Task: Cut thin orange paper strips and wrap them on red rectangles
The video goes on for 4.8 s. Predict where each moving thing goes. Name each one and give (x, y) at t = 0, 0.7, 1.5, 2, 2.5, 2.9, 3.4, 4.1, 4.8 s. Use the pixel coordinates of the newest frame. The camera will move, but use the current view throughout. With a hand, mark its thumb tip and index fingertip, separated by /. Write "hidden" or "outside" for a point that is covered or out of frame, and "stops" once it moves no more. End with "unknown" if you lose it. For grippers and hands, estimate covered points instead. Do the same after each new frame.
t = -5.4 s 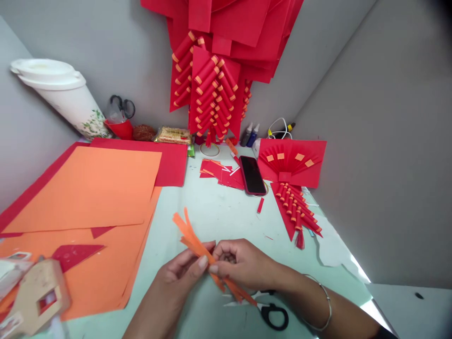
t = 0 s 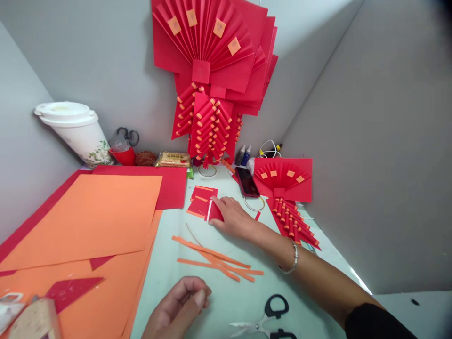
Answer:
stack of red paper rectangles: (215, 212) (221, 230) (217, 287) (213, 279) (191, 266) (188, 269) (210, 294) (206, 284) (213, 279)
red rectangle with white taped edges: hidden hidden hidden hidden (238, 244) (239, 258) (240, 254) (230, 238) (238, 229)
right hand: (210, 221)/(213, 198) (232, 229)/(217, 209) (232, 273)/(224, 237) (231, 261)/(222, 247) (246, 240)/(244, 238) (243, 251)/(247, 254) (242, 252)/(248, 252) (246, 249)/(239, 238) (241, 239)/(245, 231)

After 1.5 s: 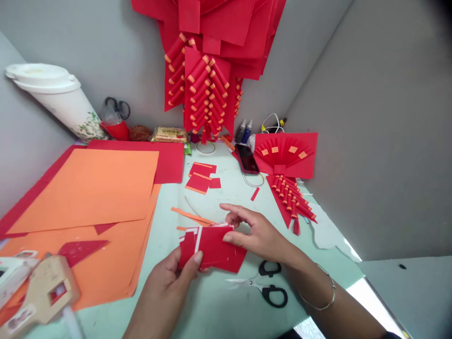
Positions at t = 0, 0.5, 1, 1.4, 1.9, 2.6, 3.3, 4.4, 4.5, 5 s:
stack of red paper rectangles: (208, 249) (206, 242) (185, 230) (184, 233) (205, 254) (200, 245) (207, 241) (202, 280) (200, 287) (202, 289)
red rectangle with white taped edges: hidden hidden (232, 214) (232, 225) (234, 222) (224, 208) (233, 200) (220, 257) (220, 259) (216, 262)
left hand: (207, 251)/(205, 258) (207, 243)/(207, 245) (191, 241)/(188, 239) (189, 242)/(187, 235) (204, 250)/(195, 235) (204, 252)/(192, 229) (208, 262)/(201, 233) (209, 257)/(220, 255) (213, 261)/(226, 263) (193, 245)/(192, 241)
right hand: (224, 238)/(218, 207) (224, 228)/(216, 217) (240, 210)/(238, 209) (236, 219)/(240, 222) (235, 221)/(241, 221) (239, 217)/(233, 209) (235, 209)/(240, 203) (219, 270)/(210, 252) (221, 270)/(217, 261) (224, 276)/(212, 253)

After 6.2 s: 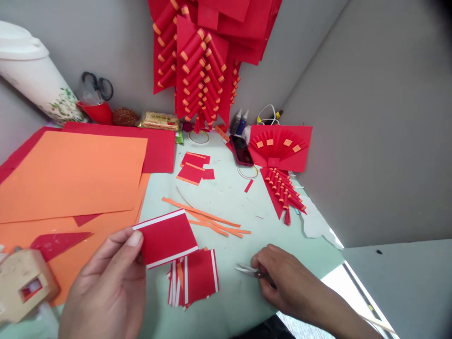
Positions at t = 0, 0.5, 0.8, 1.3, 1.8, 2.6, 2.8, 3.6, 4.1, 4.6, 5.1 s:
red rectangle with white taped edges: (166, 238) (193, 245) (194, 254) (195, 258) (197, 258) (197, 258) (197, 259) (199, 257) (200, 254) (199, 254) (203, 263)
black-handled scissors: (256, 273) (238, 208) stops
left hand: (140, 233)/(136, 230) (171, 239)/(171, 236) (193, 240)/(189, 245) (197, 248)/(198, 250) (198, 252)/(203, 247) (197, 251)/(202, 247) (198, 251)/(200, 254) (199, 250)/(199, 253) (191, 245)/(190, 251) (187, 243)/(182, 249) (192, 247)/(190, 251)
right hand: (273, 281)/(262, 279) (237, 201)/(233, 192) (205, 253)/(196, 253) (205, 247)/(196, 247) (204, 244)/(196, 248) (203, 243)/(195, 249) (205, 243)/(196, 249) (209, 240)/(201, 247) (217, 229)/(216, 230) (239, 191)/(242, 185) (228, 192)/(217, 187)

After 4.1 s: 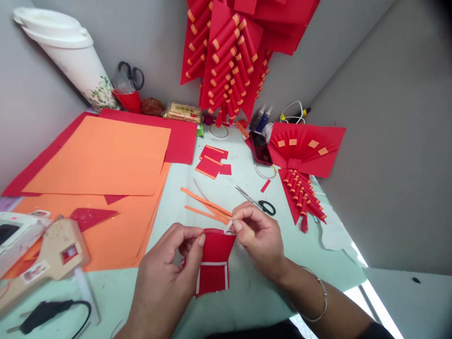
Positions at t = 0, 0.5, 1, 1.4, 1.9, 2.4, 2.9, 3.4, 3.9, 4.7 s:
single thin orange paper strip: hidden hidden hidden (213, 203) (233, 191) (251, 194) (233, 219) (225, 233) stops
red rectangle with white taped edges: (216, 247) (214, 246) (219, 256) (217, 254) (216, 245) (209, 240) (204, 238) stops
left hand: (207, 236)/(205, 242) (203, 234)/(198, 238) (209, 239)/(206, 242) (207, 235)/(205, 240) (204, 232)/(204, 234) (199, 226)/(198, 227) (197, 224)/(197, 221) (198, 223)/(196, 220) (199, 225)/(197, 224) (200, 226)/(200, 226)
right hand: (234, 225)/(233, 226) (257, 188)/(261, 182) (246, 188)/(235, 182) (212, 206)/(214, 209) (239, 194)/(236, 195) (249, 203)/(240, 199) (234, 224)/(228, 228) (221, 238)/(226, 247) (223, 237)/(227, 247) (220, 240)/(223, 250)

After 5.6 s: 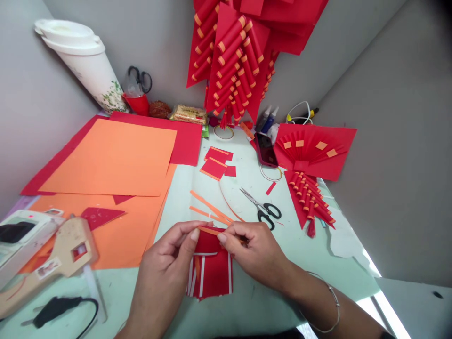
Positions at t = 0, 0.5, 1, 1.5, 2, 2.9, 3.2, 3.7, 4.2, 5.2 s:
single thin orange paper strip: (227, 236) (227, 233) (226, 232) (224, 227) (223, 230) (222, 232) (222, 231) (223, 235) stops
red rectangle with white taped edges: (207, 241) (208, 241) (208, 241) (207, 241) (205, 242) (202, 242) (202, 241) (205, 244) (208, 246) (209, 252)
left hand: (205, 228)/(204, 225) (204, 233)/(204, 228) (204, 233)/(205, 233) (200, 238)/(201, 236) (196, 236)/(197, 236) (188, 235)/(190, 231) (186, 234)/(189, 228) (203, 227)/(199, 232) (207, 233)/(203, 231) (214, 237)/(206, 234)
right hand: (222, 237)/(226, 253) (222, 235)/(227, 251) (222, 233)/(226, 252) (221, 233)/(230, 249) (218, 234)/(229, 250) (219, 235)/(221, 233) (221, 233)/(221, 237) (221, 239)/(214, 240) (224, 235)/(222, 243) (229, 237)/(223, 240)

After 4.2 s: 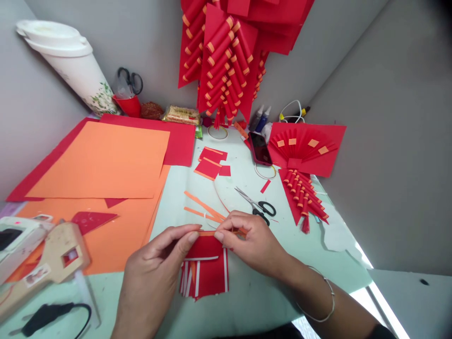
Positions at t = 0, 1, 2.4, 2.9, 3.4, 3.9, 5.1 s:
single thin orange paper strip: (218, 234) (218, 234) (215, 242) (208, 224) (201, 223) (191, 220) (191, 218)
red rectangle with white taped edges: (202, 246) (203, 252) (204, 259) (197, 263) (196, 255) (189, 255) (192, 249)
black-handled scissors: (256, 205) (256, 205) (256, 205) (256, 205) (255, 205) (252, 202) (221, 244)
left hand: (200, 233)/(196, 232) (208, 237)/(200, 234) (216, 246)/(209, 251) (205, 234)/(199, 231) (197, 231)/(191, 230) (187, 227)/(183, 227) (189, 223)/(186, 227)
right hand: (218, 234)/(216, 242) (222, 236)/(217, 240) (224, 245)/(217, 247) (262, 201)/(257, 202) (264, 214)/(258, 207) (258, 215)/(251, 199) (230, 257)/(208, 243)

